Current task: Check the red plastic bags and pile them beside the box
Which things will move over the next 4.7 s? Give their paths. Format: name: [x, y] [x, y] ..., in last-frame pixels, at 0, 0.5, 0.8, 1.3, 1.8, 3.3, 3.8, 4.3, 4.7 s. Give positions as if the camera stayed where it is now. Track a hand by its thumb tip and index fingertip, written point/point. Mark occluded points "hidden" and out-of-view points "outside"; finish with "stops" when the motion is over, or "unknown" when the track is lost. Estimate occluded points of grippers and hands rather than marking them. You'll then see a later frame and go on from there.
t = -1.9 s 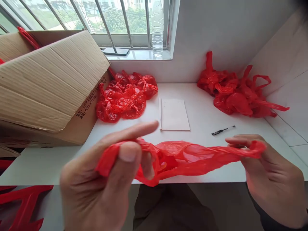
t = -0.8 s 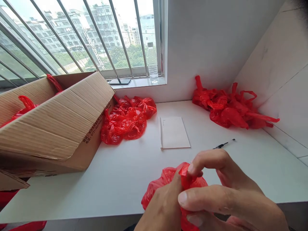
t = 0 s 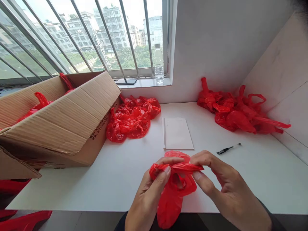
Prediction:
small red plastic bag: [173, 186] [186, 189] [190, 192] [175, 184] [166, 162] [152, 119] [152, 122] stops
left hand: [169, 170]/[178, 164] [187, 197]/[196, 198] [178, 178]/[192, 169] [146, 190]/[154, 171] [154, 153]/[156, 156] [157, 118]/[154, 113] [160, 123]/[158, 115] [168, 132]/[165, 129] [172, 132]/[170, 132]
right hand: [196, 173]/[194, 179] [191, 170]/[177, 163] [183, 171]/[175, 170] [202, 160]/[200, 165] [206, 162]/[204, 160] [203, 163]/[200, 165] [202, 164]/[200, 163] [199, 151]/[200, 143] [200, 148]/[200, 142]

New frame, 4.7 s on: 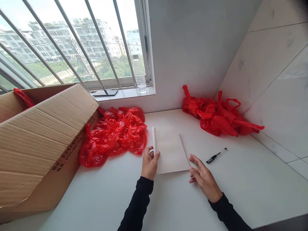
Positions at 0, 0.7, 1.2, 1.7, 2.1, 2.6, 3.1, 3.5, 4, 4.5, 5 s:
white notebook: [170, 151] [180, 169] [190, 173] [187, 169] [188, 174] [188, 171] [191, 171] [189, 173] [186, 174] [187, 171] [192, 172]
left hand: [159, 149]/[158, 147] [151, 166]/[157, 161] [161, 185]/[162, 162] [188, 200]/[190, 176] [182, 194]/[177, 172] [186, 204]/[183, 175] [194, 206]/[198, 184] [194, 208]/[197, 186] [165, 191]/[159, 180] [158, 186]/[153, 178] [166, 187]/[159, 180]
right hand: [190, 165]/[190, 156] [205, 172]/[201, 162] [209, 172]/[205, 164] [202, 174]/[200, 166] [200, 173]/[198, 165] [200, 175]/[199, 165] [202, 179]/[201, 168] [201, 177]/[201, 167] [202, 174]/[202, 165] [208, 172]/[206, 165] [212, 173]/[208, 163]

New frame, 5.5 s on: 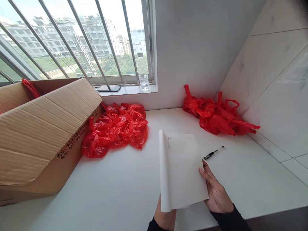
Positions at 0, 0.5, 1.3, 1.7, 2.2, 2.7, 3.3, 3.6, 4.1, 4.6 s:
white notebook: [183, 170] [184, 170] [182, 168] [179, 166] [184, 154] [183, 151] stops
red plastic bag with black print: [195, 105] [195, 105] [195, 105] [195, 105] [195, 105] [195, 105] [194, 104] [194, 105] [189, 161] [174, 205]
left hand: [169, 185]/[178, 176] [173, 175]/[173, 169] [170, 173]/[176, 173] [169, 162]/[168, 159] [176, 170]/[176, 157] [179, 167]/[182, 154] [179, 167]/[181, 157] [179, 167]/[183, 157] [174, 170]/[166, 158] [145, 203]/[145, 182]
right hand: [202, 168]/[198, 159] [202, 168]/[199, 159] [201, 173]/[200, 164] [198, 168]/[197, 157] [195, 150]/[193, 142] [214, 134]/[213, 129] [196, 104]/[198, 104] [204, 94]/[202, 97] [222, 122]/[212, 124] [217, 154]/[217, 143]

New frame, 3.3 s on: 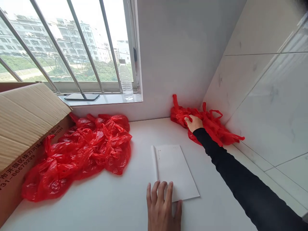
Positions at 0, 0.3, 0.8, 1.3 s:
red plastic bag with black print: [183, 116] [183, 118] [186, 214] outside
left hand: [171, 198]/[174, 183] [172, 199]/[175, 184] [165, 218]/[154, 195] outside
right hand: [185, 117]/[186, 116] [193, 107]/[191, 110] [226, 153]/[213, 153] [223, 194]/[218, 174]

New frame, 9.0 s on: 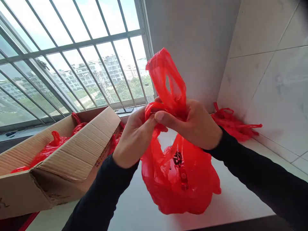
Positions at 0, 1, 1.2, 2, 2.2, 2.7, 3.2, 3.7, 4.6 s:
red plastic bag with black print: [179, 173] [173, 179] [171, 185] [174, 174] [176, 170] [174, 177] [179, 182] [174, 193] [175, 196]
left hand: [166, 110]/[169, 114] [175, 144]/[170, 132] unknown
right hand: [156, 118]/[160, 114] [162, 113]/[160, 127] [147, 151]/[148, 146] [192, 127]/[188, 113] [181, 138]/[176, 132] [172, 138]/[163, 139] [170, 154]/[167, 156] [200, 161]/[201, 161] [184, 196]/[177, 179]

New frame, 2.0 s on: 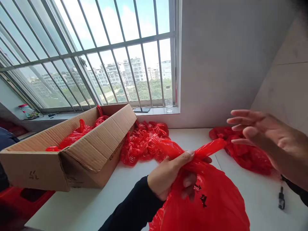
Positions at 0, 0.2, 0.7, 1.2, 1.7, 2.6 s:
red plastic bag with black print: [205, 199] [205, 193] [203, 202] [206, 208] [191, 215] [187, 215]
left hand: [194, 150]/[214, 170] [189, 146]/[204, 162] [202, 180]/[205, 170] [199, 192]/[204, 166] [156, 216]/[162, 191] [180, 226]/[182, 201]
right hand: [231, 142]/[223, 124] [215, 154]/[206, 144] [203, 151]/[187, 148] [194, 168]/[189, 168] [227, 184]/[227, 184] [198, 219]/[191, 195]

